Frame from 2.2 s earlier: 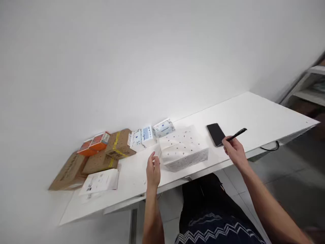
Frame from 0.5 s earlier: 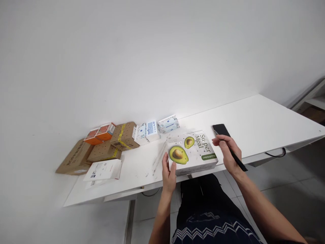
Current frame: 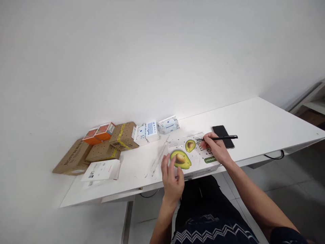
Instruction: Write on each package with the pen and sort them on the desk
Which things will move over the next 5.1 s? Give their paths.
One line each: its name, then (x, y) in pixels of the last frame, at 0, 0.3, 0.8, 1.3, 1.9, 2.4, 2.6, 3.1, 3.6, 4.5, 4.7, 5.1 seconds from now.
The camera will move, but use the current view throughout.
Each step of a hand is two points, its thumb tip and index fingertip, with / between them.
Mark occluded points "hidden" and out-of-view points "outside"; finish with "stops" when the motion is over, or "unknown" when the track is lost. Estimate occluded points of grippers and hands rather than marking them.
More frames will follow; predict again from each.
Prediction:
white avocado-print box: (193, 155) (194, 153) (194, 153) (194, 153) (192, 153) (182, 148) stops
black pen: (218, 138) (214, 134) (205, 133) (203, 133) (218, 131) (206, 147) stops
left hand: (179, 169)/(176, 157) (197, 168)/(200, 159) (206, 170)/(200, 156) (205, 169)/(201, 156) (204, 167)/(197, 156) (192, 159)/(186, 150) stops
right hand: (205, 136)/(206, 141) (201, 133)/(199, 137) (198, 136)/(198, 140) (196, 136)/(197, 141) (208, 129)/(206, 130) (207, 145)/(201, 141) (211, 138)/(213, 132) (214, 135)/(229, 127) (216, 137)/(232, 132) (224, 134)/(226, 137) (223, 136)/(224, 138) (222, 142)/(218, 139)

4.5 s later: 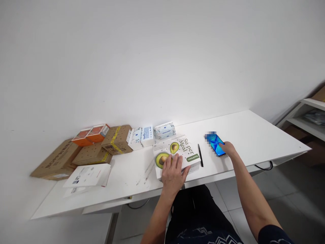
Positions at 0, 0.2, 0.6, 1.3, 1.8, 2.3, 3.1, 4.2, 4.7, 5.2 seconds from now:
smartphone: (216, 144) (216, 144) (216, 147) (184, 169) (190, 167) (204, 167) (200, 170) (184, 169) (185, 168) (195, 163)
right hand: (218, 143)/(220, 146) (217, 144)/(219, 146) (217, 149)/(214, 147) (189, 164)/(183, 159) (197, 159)/(186, 161) (210, 160)/(199, 156) (204, 160)/(192, 163) (188, 157)/(175, 161) (189, 157)/(173, 158) (200, 154)/(185, 153)

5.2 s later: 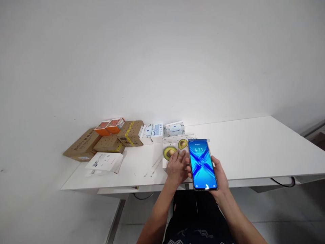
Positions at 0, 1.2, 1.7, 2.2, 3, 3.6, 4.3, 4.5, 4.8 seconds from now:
white avocado-print box: (182, 151) (187, 149) (187, 146) (230, 120) (231, 123) stops
black pen: (209, 155) (209, 155) (209, 155) (209, 155) (206, 156) (220, 161) (218, 158) (216, 161) (219, 159)
smartphone: (203, 165) (233, 157) stops
white and blue tissue pack: (174, 129) (174, 129) (174, 129) (174, 129) (184, 141) (190, 157) (193, 161) stops
left hand: (189, 162)/(189, 153) (192, 163)/(190, 153) (165, 156)/(163, 150) (217, 128)/(212, 123) (182, 148)/(177, 137) (186, 166)/(178, 154) (177, 157)/(176, 154) (174, 157)/(178, 154) (170, 156)/(174, 156)
right hand: (209, 156)/(194, 154) (240, 150)/(236, 150) (201, 158)/(200, 147) (242, 128)/(246, 123) (208, 159)/(204, 151) (216, 160)/(218, 157) (213, 153)/(210, 150) (211, 154)/(208, 151) (214, 152)/(211, 149)

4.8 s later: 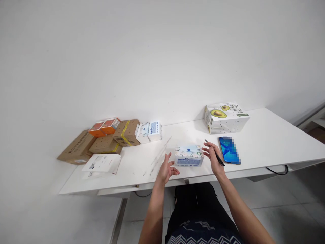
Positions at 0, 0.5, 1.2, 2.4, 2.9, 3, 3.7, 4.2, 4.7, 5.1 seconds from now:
black pen: (215, 153) (211, 156) (216, 154) (204, 149) (214, 150) (208, 151) (204, 152) stops
smartphone: (230, 150) (230, 150) (230, 150) (230, 150) (230, 150) (230, 150) (227, 148) (227, 152) (225, 152) (224, 159)
left hand: (167, 154)/(171, 154) (177, 161)/(176, 157) (183, 162)/(185, 158) (195, 163)/(196, 156) (197, 166)/(196, 156) (196, 165)/(196, 156) (194, 160)/(193, 152) (194, 160)/(193, 152) (194, 160)/(193, 152) (196, 167)/(197, 159)
right hand: (211, 147)/(207, 144) (206, 152)/(203, 148) (206, 148)/(207, 147) (195, 148)/(195, 152) (208, 146)/(205, 142) (207, 149)/(203, 143) (221, 152)/(236, 145) (223, 158)/(236, 149) (221, 154)/(231, 146) (223, 157)/(229, 149)

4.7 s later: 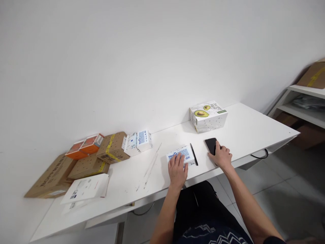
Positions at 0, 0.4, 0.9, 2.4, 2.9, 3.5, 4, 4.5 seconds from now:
smartphone: (213, 149) (213, 156) (186, 181) (183, 171) (183, 168) (191, 166) (223, 149) (225, 152)
white and blue tissue pack: (181, 157) (181, 157) (180, 157) hidden (172, 158) (177, 160) (181, 157) (182, 157)
left hand: (186, 163)/(184, 155) (188, 170)/(188, 161) unknown
right hand: (210, 152)/(218, 142) (211, 154)/(216, 146) (192, 193)/(190, 171) (188, 161)/(175, 168) (186, 159)/(177, 164) (196, 157)/(186, 161) (219, 151)/(224, 144) (194, 162)/(193, 146)

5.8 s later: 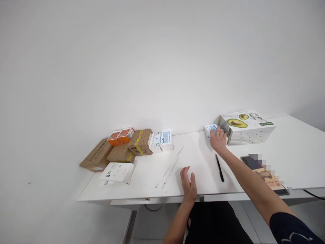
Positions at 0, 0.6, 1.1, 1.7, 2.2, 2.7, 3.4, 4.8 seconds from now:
black pen: (219, 167) (219, 167) (219, 167) (219, 167) (219, 167) (219, 167) (232, 167) (238, 175)
white and blue tissue pack: (167, 140) (168, 138) (195, 167) (201, 172) (203, 176) (203, 173) (205, 171) (209, 167)
left hand: (191, 174)/(189, 167) (174, 143)/(169, 139) (189, 179)/(181, 164) (184, 173)/(182, 167) (196, 188)/(188, 174) (196, 183)/(187, 171) (203, 181)/(204, 173) (200, 180)/(196, 173)
right hand: (211, 137)/(212, 130) (201, 182)/(195, 179) (208, 176)/(210, 163) (216, 168)/(215, 162) (214, 187)/(215, 175) (223, 180)/(218, 169) (230, 169)/(223, 165) (229, 174)/(228, 172)

